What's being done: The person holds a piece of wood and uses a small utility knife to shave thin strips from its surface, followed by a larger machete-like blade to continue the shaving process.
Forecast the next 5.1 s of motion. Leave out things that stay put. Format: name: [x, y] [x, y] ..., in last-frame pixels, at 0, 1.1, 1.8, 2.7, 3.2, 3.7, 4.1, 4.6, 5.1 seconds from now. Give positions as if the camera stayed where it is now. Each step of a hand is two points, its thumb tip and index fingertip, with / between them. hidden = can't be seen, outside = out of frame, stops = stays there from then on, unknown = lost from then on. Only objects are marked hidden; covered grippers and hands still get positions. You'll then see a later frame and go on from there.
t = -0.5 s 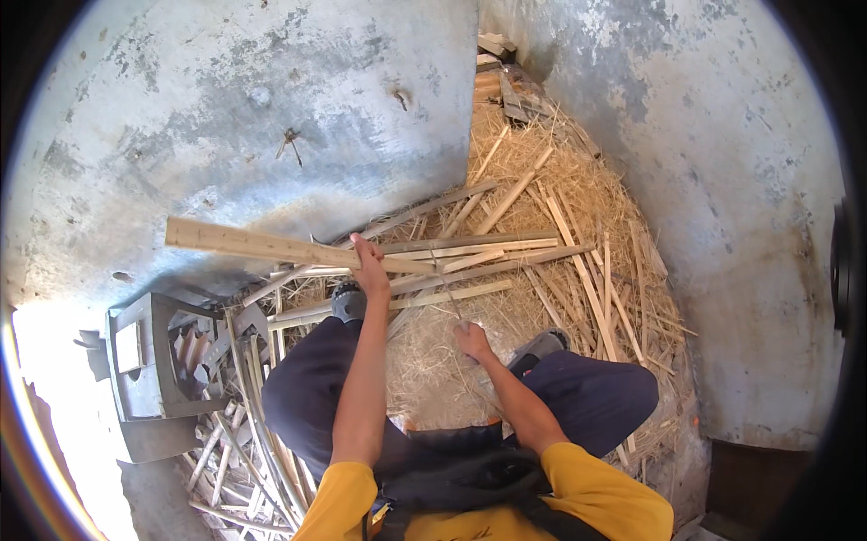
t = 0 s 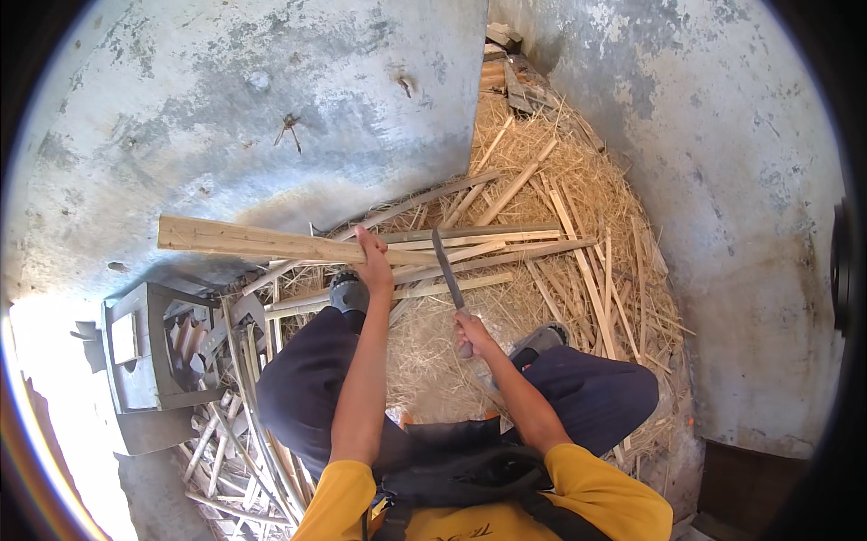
long flat bamboo slat: [309, 248] [156, 356] [174, 356] [143, 323] [352, 118] [579, 196] [486, 212] [557, 206] [453, 312]
machete with a long steel blade: [450, 281] [495, 222] [306, 117] [295, 144] [582, 165] [669, 146] [564, 154] [672, 193] [586, 244]
left hand: [356, 227]/[371, 251] [121, 320]/[171, 316] [125, 300]/[177, 284] [118, 287]/[155, 284] [411, 228]/[400, 206] [500, 284]/[494, 237] [483, 186]/[460, 121] [436, 322]/[421, 297] [330, 425]/[325, 390]
right hand: [453, 312]/[453, 322] [478, 275]/[480, 285] [364, 172]/[375, 157] [353, 197]/[363, 181] [520, 260]/[534, 272] [553, 224]/[580, 235] [479, 263]/[508, 256] [628, 166]/[622, 169] [544, 239]/[548, 248]

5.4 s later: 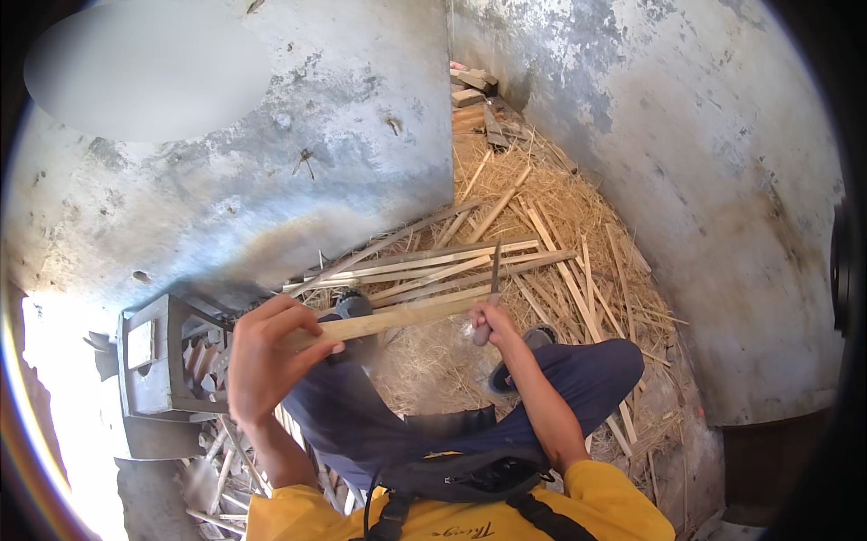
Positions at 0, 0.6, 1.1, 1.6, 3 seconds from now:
long flat bamboo slat: [400, 315] [388, 301] [391, 302] [391, 309] [405, 323]
machete with a long steel blade: [494, 281] [410, 295] [421, 296] [414, 299] [436, 321]
left hand: [333, 339]/[310, 329] [362, 263]/[355, 270] [348, 260]/[343, 269] [361, 274]/[356, 281] [373, 299]/[364, 306]
right hand: [473, 299]/[477, 307] [447, 367]/[458, 370] [447, 368]/[453, 372] [451, 365]/[460, 369] [455, 379]/[458, 378]

